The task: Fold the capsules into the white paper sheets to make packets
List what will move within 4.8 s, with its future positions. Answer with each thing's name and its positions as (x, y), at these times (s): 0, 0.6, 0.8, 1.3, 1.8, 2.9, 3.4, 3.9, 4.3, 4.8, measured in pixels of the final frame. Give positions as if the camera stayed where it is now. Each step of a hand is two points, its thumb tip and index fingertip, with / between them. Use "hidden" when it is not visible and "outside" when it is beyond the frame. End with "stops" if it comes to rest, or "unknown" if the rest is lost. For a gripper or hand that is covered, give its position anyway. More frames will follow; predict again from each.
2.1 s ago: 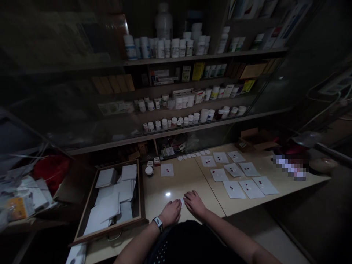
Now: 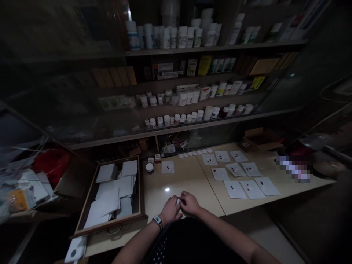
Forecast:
left hand: (181, 215)/(182, 204) (177, 212)/(181, 206) (177, 211)/(180, 206) (178, 209)/(180, 205) (178, 202)/(179, 196) (177, 200)/(179, 198) (177, 200)/(180, 198) (177, 199)/(179, 200) (177, 199)/(179, 200) (178, 200)/(180, 198)

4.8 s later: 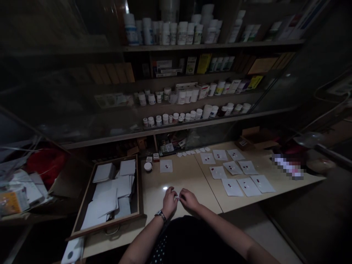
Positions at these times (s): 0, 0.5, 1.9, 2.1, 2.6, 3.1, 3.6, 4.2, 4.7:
white paper packet with capsules: (177, 197) (178, 196) hidden hidden hidden hidden (213, 147) stops
white paper sheet with capsules: (166, 166) (166, 166) (166, 166) (166, 166) (166, 166) (166, 166) (166, 166) (167, 167) (173, 179)
left hand: (177, 198)/(178, 196) (177, 198)/(179, 198) (177, 210)/(179, 197) (178, 213)/(178, 197) (183, 207)/(181, 195) (187, 197)/(187, 190) (185, 197)/(184, 190) (171, 180)/(169, 174) (178, 198)/(177, 189)
right hand: (180, 198)/(179, 198) (180, 199)/(179, 199) (180, 199)/(176, 194) (182, 210)/(176, 195) (181, 199)/(178, 197) (213, 154)/(211, 153) (212, 151)/(210, 150) (177, 179)/(172, 175) (180, 199)/(177, 194)

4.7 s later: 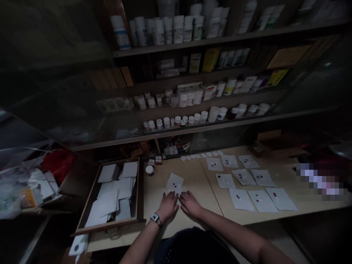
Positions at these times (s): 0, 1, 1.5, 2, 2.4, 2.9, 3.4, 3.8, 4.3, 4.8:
white paper sheet with capsules: (175, 184) (177, 198) (175, 197) (175, 196) (175, 197) (176, 198) (176, 196) (176, 194) stops
left hand: (178, 205)/(178, 195) (178, 219)/(176, 214) (178, 221)/(177, 213) (178, 220)/(176, 216) (177, 221)/(177, 213) (175, 214)/(177, 201) (173, 205)/(174, 206) (172, 198)/(174, 201) (172, 199)/(176, 193) (173, 198)/(172, 187)
right hand: (180, 206)/(178, 200) (186, 210)/(182, 207) (180, 207)/(177, 204) (176, 206)/(172, 200) (179, 205)/(175, 199) (184, 205)/(179, 202) (182, 207)/(180, 205) (181, 199)/(180, 201) (181, 195)/(180, 197) (180, 196)/(180, 197)

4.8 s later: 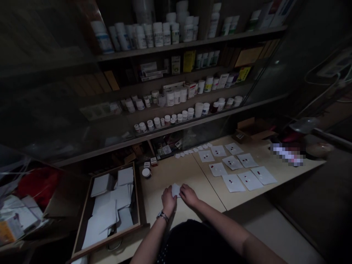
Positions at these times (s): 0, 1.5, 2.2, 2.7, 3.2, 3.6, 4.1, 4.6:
left hand: (174, 196)/(171, 186) (174, 197)/(171, 186) (176, 204)/(176, 192) (178, 204)/(180, 193) (181, 204)/(180, 195) (182, 205)/(182, 205) (179, 200)/(181, 201) (175, 196)/(175, 190)
right hand: (181, 193)/(180, 194) (182, 195)/(181, 195) (183, 197)/(177, 194) (183, 200)/(178, 194) (186, 200)/(182, 197) (186, 200)/(182, 198) (188, 202)/(182, 197) (182, 194)/(182, 195)

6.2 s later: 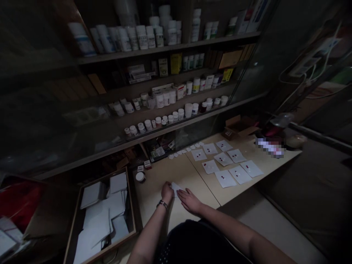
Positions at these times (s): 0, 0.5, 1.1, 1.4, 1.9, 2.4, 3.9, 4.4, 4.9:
left hand: (170, 190)/(172, 185) (170, 183)/(170, 183) (170, 189)/(171, 185) (171, 190)/(172, 187) (172, 191)/(174, 192) (173, 195)/(175, 197) (175, 207)/(178, 194) (178, 204)/(178, 195) (180, 206)/(178, 194)
right hand: (183, 203)/(175, 195) (183, 203)/(175, 195) (184, 204)/(176, 196) (184, 204)/(176, 196) (184, 203)/(176, 195) (182, 202)/(175, 195) (179, 207)/(173, 195) (180, 194)/(176, 190) (178, 189)/(175, 187)

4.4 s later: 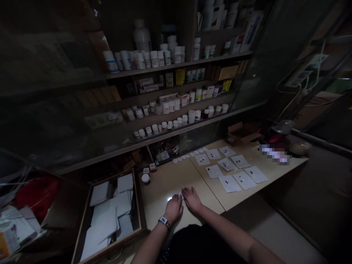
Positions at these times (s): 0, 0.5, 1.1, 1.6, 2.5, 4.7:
left hand: (182, 207)/(182, 198) (183, 209)/(182, 197) (184, 210)/(181, 197) (184, 211)/(181, 197) (179, 211)/(178, 199) (175, 194)/(174, 196)

